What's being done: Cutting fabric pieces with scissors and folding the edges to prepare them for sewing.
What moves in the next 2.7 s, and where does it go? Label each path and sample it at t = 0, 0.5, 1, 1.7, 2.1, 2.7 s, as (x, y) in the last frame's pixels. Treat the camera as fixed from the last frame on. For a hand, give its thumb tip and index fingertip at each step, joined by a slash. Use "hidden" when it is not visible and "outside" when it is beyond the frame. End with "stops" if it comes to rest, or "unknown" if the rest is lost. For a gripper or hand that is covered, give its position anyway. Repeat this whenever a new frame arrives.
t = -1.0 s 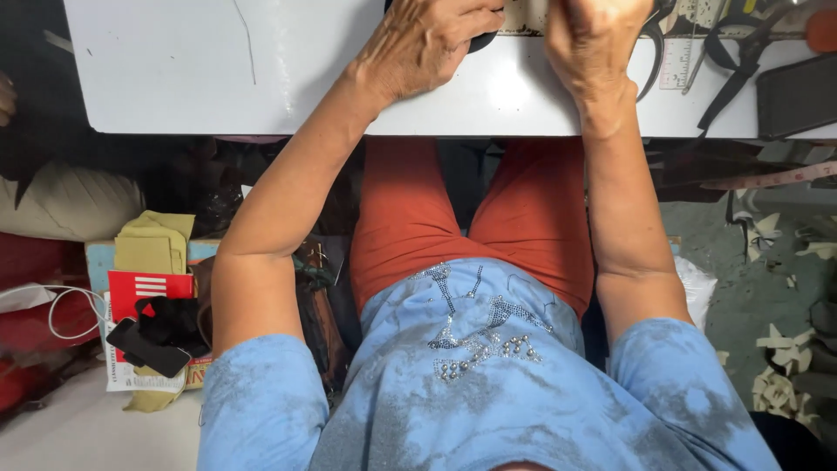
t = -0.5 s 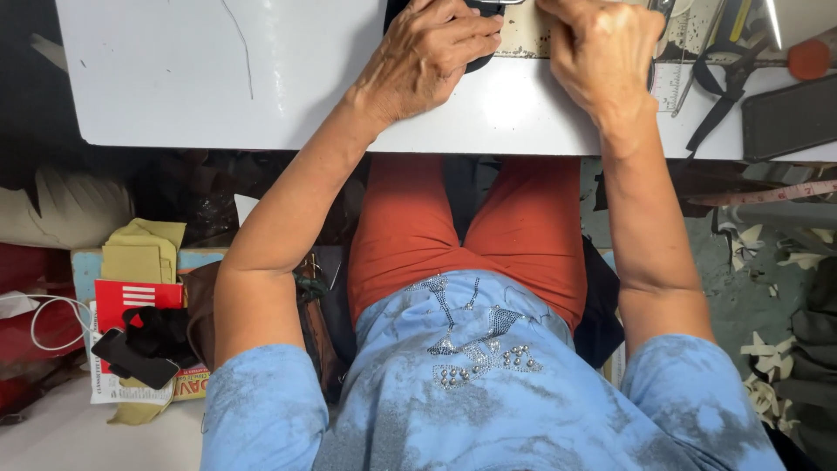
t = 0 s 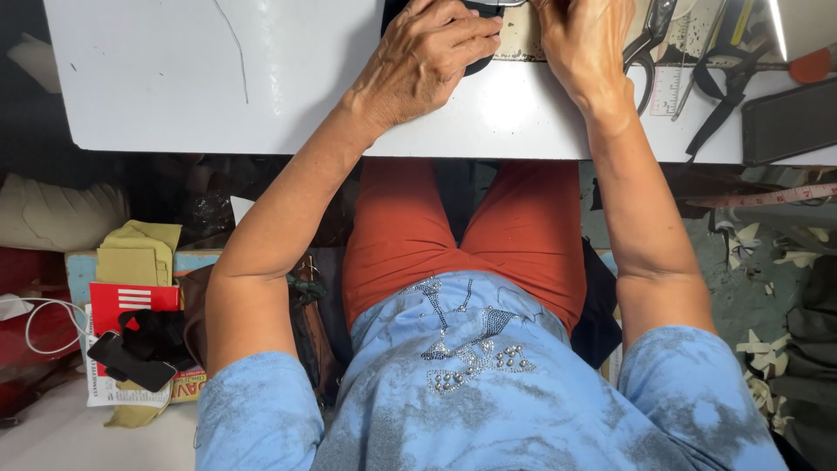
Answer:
black fabric piece: (473, 60) (481, 55) (479, 47) (487, 39) stops
left hand: (468, 44)/(498, 37) (471, 30)/(496, 33) (478, 22)/(501, 22) (477, 17)/(503, 11) stops

